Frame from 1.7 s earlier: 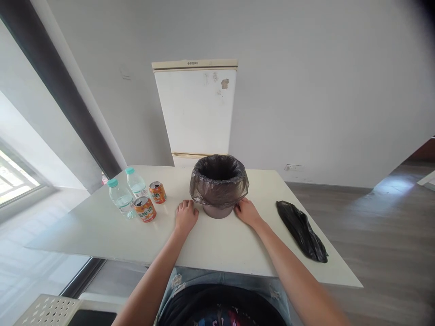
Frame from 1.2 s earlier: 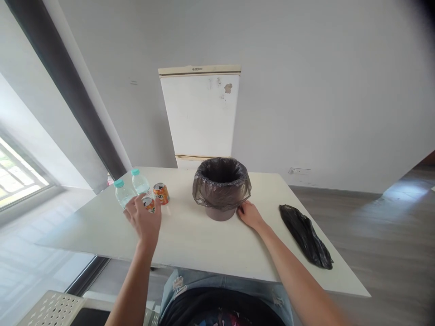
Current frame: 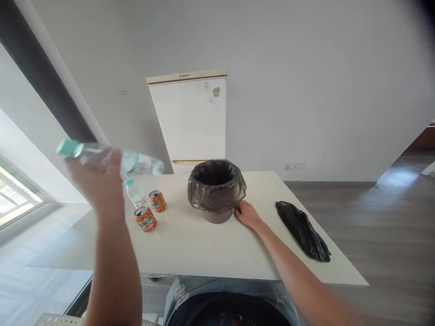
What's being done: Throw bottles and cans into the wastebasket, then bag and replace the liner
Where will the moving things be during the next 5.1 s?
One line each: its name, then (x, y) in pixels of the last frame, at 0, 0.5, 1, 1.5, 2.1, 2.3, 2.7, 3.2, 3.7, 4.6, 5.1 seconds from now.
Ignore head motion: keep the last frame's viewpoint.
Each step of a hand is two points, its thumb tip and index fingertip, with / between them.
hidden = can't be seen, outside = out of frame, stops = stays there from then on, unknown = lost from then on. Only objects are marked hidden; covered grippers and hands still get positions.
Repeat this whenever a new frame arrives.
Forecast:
clear plastic bottle with teal cap: (112, 158) (224, 171) (224, 177) (225, 176) (226, 175) (225, 175) (230, 176) stops
clear plastic bottle with teal cap: (136, 195) (136, 195) (136, 195) (136, 195) (136, 195) (136, 195) (136, 195) (136, 195) (142, 185) (209, 177) (211, 179)
left hand: (91, 154)/(60, 146) (200, 170)/(194, 162) (190, 185)/(196, 172) (192, 184)/(192, 175) (191, 184)/(193, 171) (193, 179)/(192, 164) (137, 153)/(128, 147) (129, 174)/(123, 169) (115, 169)/(110, 169) (183, 169)/(187, 167) (186, 181)/(189, 178)

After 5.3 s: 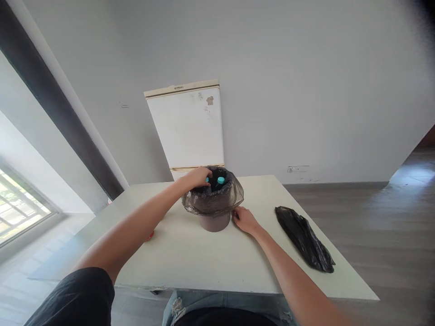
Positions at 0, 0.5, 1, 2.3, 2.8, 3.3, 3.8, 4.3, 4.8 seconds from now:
orange soda can: (149, 211) (149, 211) (149, 211) (150, 188) (206, 167) (218, 180) hidden hidden hidden
left hand: (182, 186)/(185, 180) (132, 191)/(116, 182) (142, 210)/(136, 200) (126, 189)/(125, 191) (179, 165)/(175, 159) (195, 185)/(198, 176) (191, 193)/(192, 199) (194, 192)/(194, 197) (140, 184)/(140, 176)

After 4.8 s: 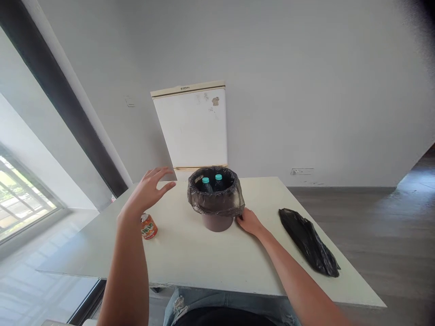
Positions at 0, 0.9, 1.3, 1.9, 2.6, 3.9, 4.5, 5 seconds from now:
orange soda can: (148, 227) (148, 227) (147, 230) (191, 176) (222, 187) (214, 186) stops
thin black bin liner: (216, 193) (216, 193) (216, 193) (216, 193) (216, 193) (214, 192) (211, 181) (213, 180)
left hand: (146, 183)/(146, 175) (131, 215)/(134, 206) (126, 222)/(129, 217) (170, 170)/(175, 166) (191, 189)/(202, 190) (164, 201)/(163, 193) (132, 172)/(135, 173) (147, 183)/(150, 181)
right hand: (213, 217)/(211, 218) (213, 218)/(211, 218) (214, 218)/(211, 218) (213, 217)/(211, 217) (213, 217)/(210, 217) (216, 202)/(213, 194) (232, 175)/(236, 172) (231, 176)/(232, 178)

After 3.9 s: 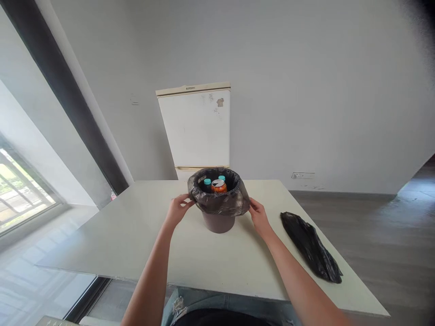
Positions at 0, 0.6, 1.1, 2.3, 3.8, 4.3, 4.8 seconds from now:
thin black bin liner: (218, 194) (218, 183) (219, 182) (217, 178) (218, 180) (216, 181) (215, 185)
left hand: (167, 202)/(166, 193) (137, 171)/(139, 172) (151, 183)/(154, 181) (158, 174)/(161, 171) (198, 173)/(198, 172) (185, 168)/(188, 167) (188, 178)/(187, 183)
right hand: (220, 204)/(216, 196) (237, 178)/(241, 175) (236, 179)/(237, 181) (223, 175)/(218, 173) (187, 174)/(197, 167) (192, 178)/(193, 183) (194, 178)/(192, 182)

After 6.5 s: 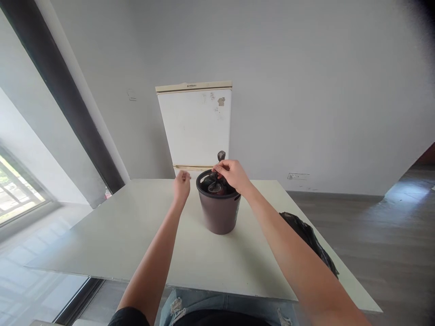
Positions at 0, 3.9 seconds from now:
thin black bin liner: (217, 181) (280, 212)
left hand: (161, 177)/(165, 179) (155, 206)/(158, 205)
right hand: (187, 166)/(188, 173) (253, 224)/(259, 223)

